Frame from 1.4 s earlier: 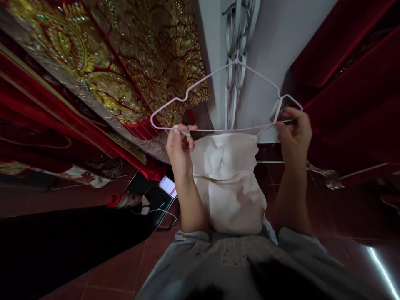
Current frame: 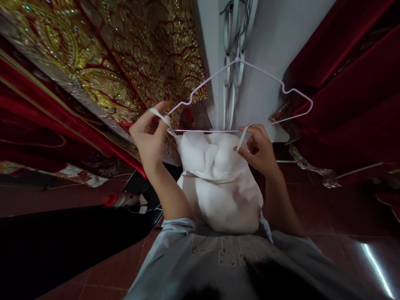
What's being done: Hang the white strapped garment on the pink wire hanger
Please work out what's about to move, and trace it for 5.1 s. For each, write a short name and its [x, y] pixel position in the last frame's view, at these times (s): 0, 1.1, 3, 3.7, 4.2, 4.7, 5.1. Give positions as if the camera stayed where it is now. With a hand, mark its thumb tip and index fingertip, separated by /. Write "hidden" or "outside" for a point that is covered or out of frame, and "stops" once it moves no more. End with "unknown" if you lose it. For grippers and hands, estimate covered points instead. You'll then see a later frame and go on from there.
pink wire hanger: [236, 99] [234, 99] [226, 98] [231, 99] [234, 99] [235, 100] [230, 100]
left hand: [169, 117]/[165, 106] [170, 120]/[180, 128] [172, 124]/[182, 129] [180, 126]/[187, 132] [165, 126]/[154, 120] [175, 111]/[161, 110] [179, 125]/[184, 131]
right hand: [232, 147]/[236, 131] [288, 123]/[298, 118] [257, 125]/[260, 105] [275, 123]/[279, 116] [240, 141]/[244, 130] [236, 147]/[242, 132] [287, 121]/[295, 116]

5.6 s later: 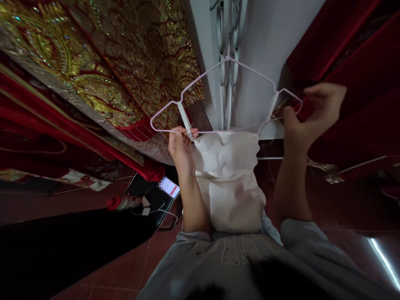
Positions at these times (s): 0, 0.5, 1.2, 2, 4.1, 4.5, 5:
left hand: [177, 126]/[182, 134] [182, 133]/[190, 136] [183, 122]/[186, 118] [181, 126]/[187, 132] [168, 118]/[167, 116] [165, 120]/[175, 129] [163, 123]/[172, 131]
right hand: [282, 107]/[298, 97] [232, 142]/[234, 129] [234, 142]/[236, 129] [271, 119]/[265, 114] [231, 143]/[236, 130] [296, 108]/[304, 102] [272, 110]/[277, 99]

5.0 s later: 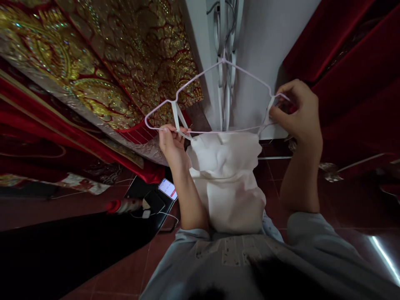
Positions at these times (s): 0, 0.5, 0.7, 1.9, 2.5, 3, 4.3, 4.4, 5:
pink wire hanger: [221, 100] [221, 101] [223, 99] [225, 99] [226, 100] [227, 100] [222, 100] [225, 99] [230, 100]
left hand: [163, 125]/[172, 133] [165, 131]/[175, 130] [183, 130]/[190, 135] [168, 127]/[174, 133] [152, 133]/[148, 129] [177, 103]/[182, 111] [153, 121]/[165, 131] [156, 122]/[168, 131] [132, 122]/[143, 115]
right hand: [270, 111]/[274, 100] [229, 144]/[228, 133] [229, 139]/[229, 130] [283, 105]/[307, 78] [244, 136]/[244, 127] [244, 136]/[246, 126] [282, 100]/[282, 99] [253, 125]/[251, 120] [230, 144]/[235, 128]

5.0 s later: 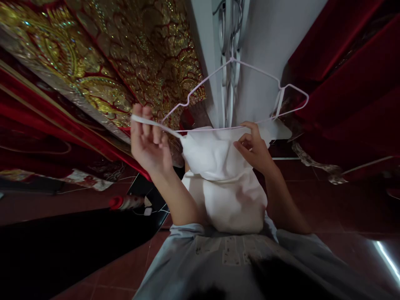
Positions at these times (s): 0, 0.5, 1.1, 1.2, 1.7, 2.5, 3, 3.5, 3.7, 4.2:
pink wire hanger: [233, 99] [223, 98] [227, 99] [229, 98] [233, 99] [230, 98] [226, 98] [229, 99] [229, 98] [234, 100]
left hand: [136, 121]/[147, 114] [168, 121]/[179, 129] [174, 123]/[183, 134] [178, 125]/[187, 134] [173, 122]/[164, 116] [155, 123]/[170, 134] [145, 115]/[163, 132] [151, 117]/[168, 133] [160, 126]/[178, 132] [131, 123]/[141, 117]
right hand: [232, 144]/[237, 128] [269, 120]/[268, 112] [289, 118]/[296, 107] [259, 129]/[261, 119] [240, 139]/[242, 129] [278, 123]/[285, 116] [276, 105]/[278, 95] [257, 124]/[256, 113] [229, 147]/[228, 130] [233, 143]/[232, 129]

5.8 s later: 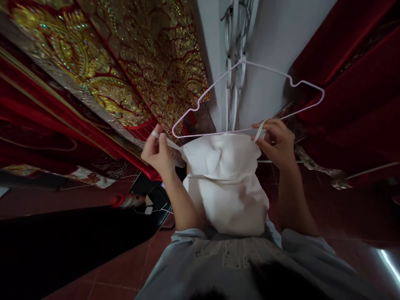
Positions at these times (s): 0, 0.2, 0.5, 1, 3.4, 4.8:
white strapped garment: [225, 180] [226, 180] [227, 180] [229, 180] [229, 180] [233, 179]

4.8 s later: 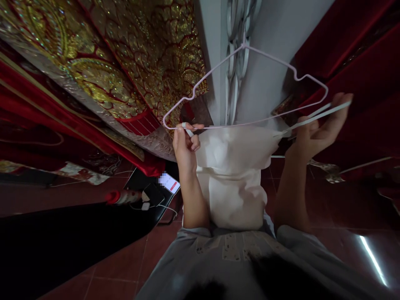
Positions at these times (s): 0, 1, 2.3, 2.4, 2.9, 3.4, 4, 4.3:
white strapped garment: [233, 175] [226, 177] [231, 176] [230, 176] [224, 175] [230, 176] stops
pink wire hanger: [245, 91] [247, 92] [237, 93] [238, 93] [238, 94] [233, 92] [237, 93] [240, 91]
left hand: [180, 120]/[190, 132] [195, 102]/[188, 97] [164, 119]/[183, 130] [178, 124]/[191, 130] [135, 122]/[144, 112] [176, 118]/[185, 127] [181, 121]/[187, 129] [181, 126]/[187, 125]
right hand: [296, 126]/[339, 98] [239, 142]/[255, 119] [242, 140]/[244, 124] [234, 144]/[237, 127] [239, 141]/[241, 127] unknown

